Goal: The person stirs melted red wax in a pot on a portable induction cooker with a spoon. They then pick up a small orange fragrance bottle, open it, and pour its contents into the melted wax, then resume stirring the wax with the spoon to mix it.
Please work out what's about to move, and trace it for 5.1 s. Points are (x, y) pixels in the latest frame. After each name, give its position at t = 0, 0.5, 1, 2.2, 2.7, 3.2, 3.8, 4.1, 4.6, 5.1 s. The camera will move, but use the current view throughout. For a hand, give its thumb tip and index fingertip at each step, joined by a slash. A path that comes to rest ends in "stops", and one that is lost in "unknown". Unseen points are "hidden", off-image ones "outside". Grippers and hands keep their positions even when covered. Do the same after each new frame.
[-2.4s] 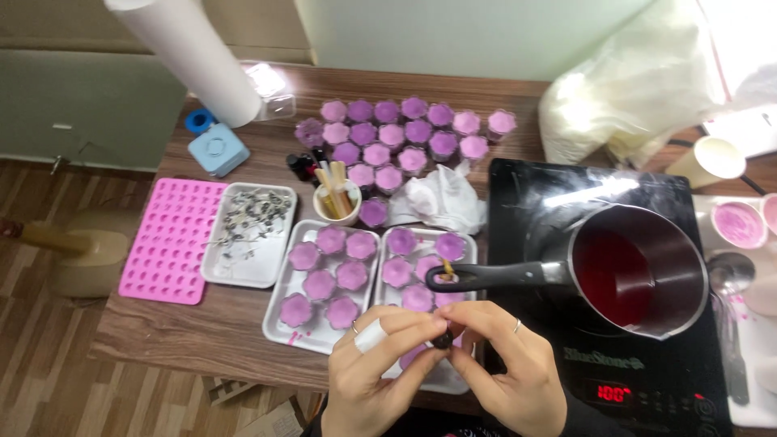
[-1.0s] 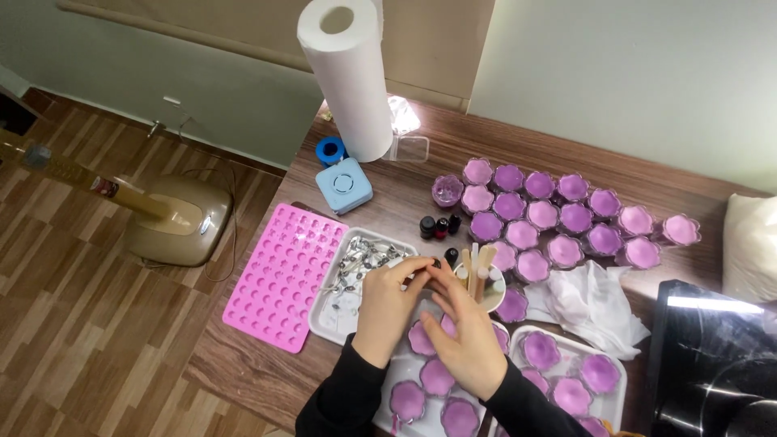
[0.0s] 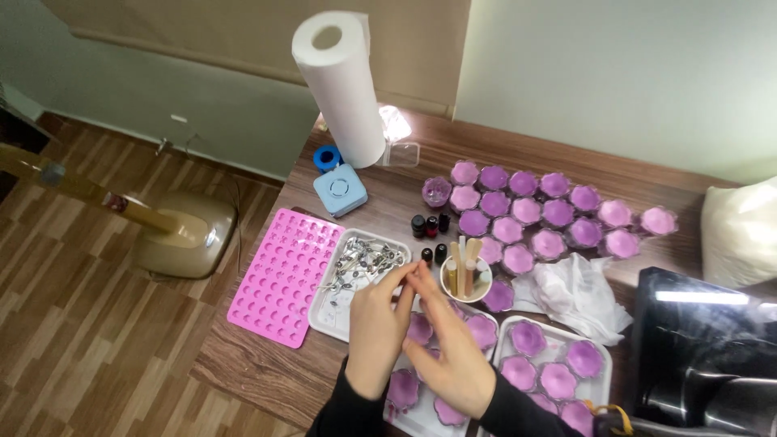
left hand: (413, 284)/(413, 263) (490, 390)/(483, 343) outside outside outside outside outside outside outside outside/(723, 436)
right hand: (409, 345)/(413, 273) outside/(485, 382) outside outside outside outside outside outside outside outside

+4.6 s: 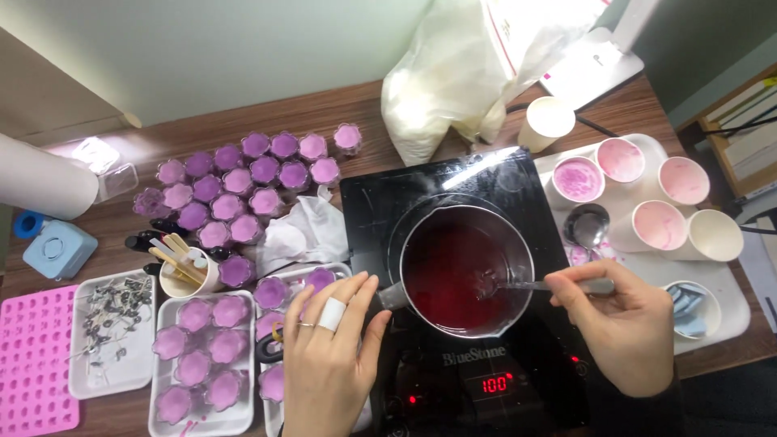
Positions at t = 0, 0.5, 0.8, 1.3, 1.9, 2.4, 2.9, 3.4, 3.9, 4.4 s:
long metal spoon: (534, 285) (493, 287) (490, 262) (491, 263) (484, 281) (481, 282) (476, 279) (477, 280) (490, 285) (483, 295)
left hand: (385, 314)/(369, 279) (375, 325)/(359, 289) stops
right hand: (555, 283)/(556, 276) (539, 278)/(525, 276) (538, 262)/(527, 259) (532, 263)/(520, 259) (536, 272)/(525, 272) (528, 274)/(518, 273) (525, 273)/(513, 272) (525, 275)/(514, 270) (541, 271)/(530, 273) (534, 286)/(523, 285)

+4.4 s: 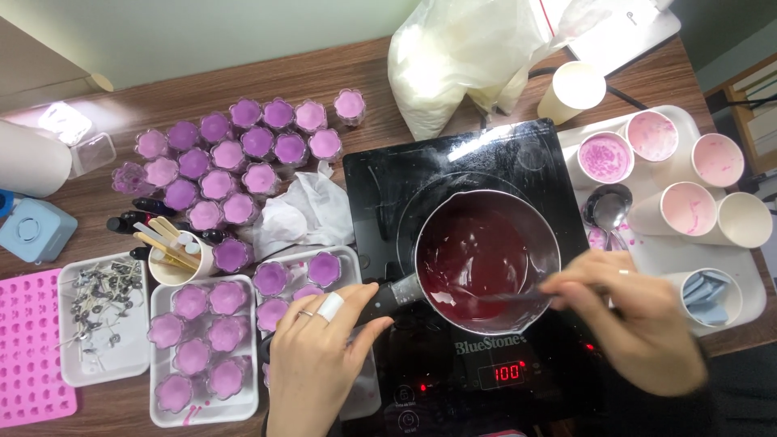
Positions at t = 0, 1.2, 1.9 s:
right hand: (569, 285)/(555, 282) (561, 312)/(551, 300) (582, 269)/(560, 271)

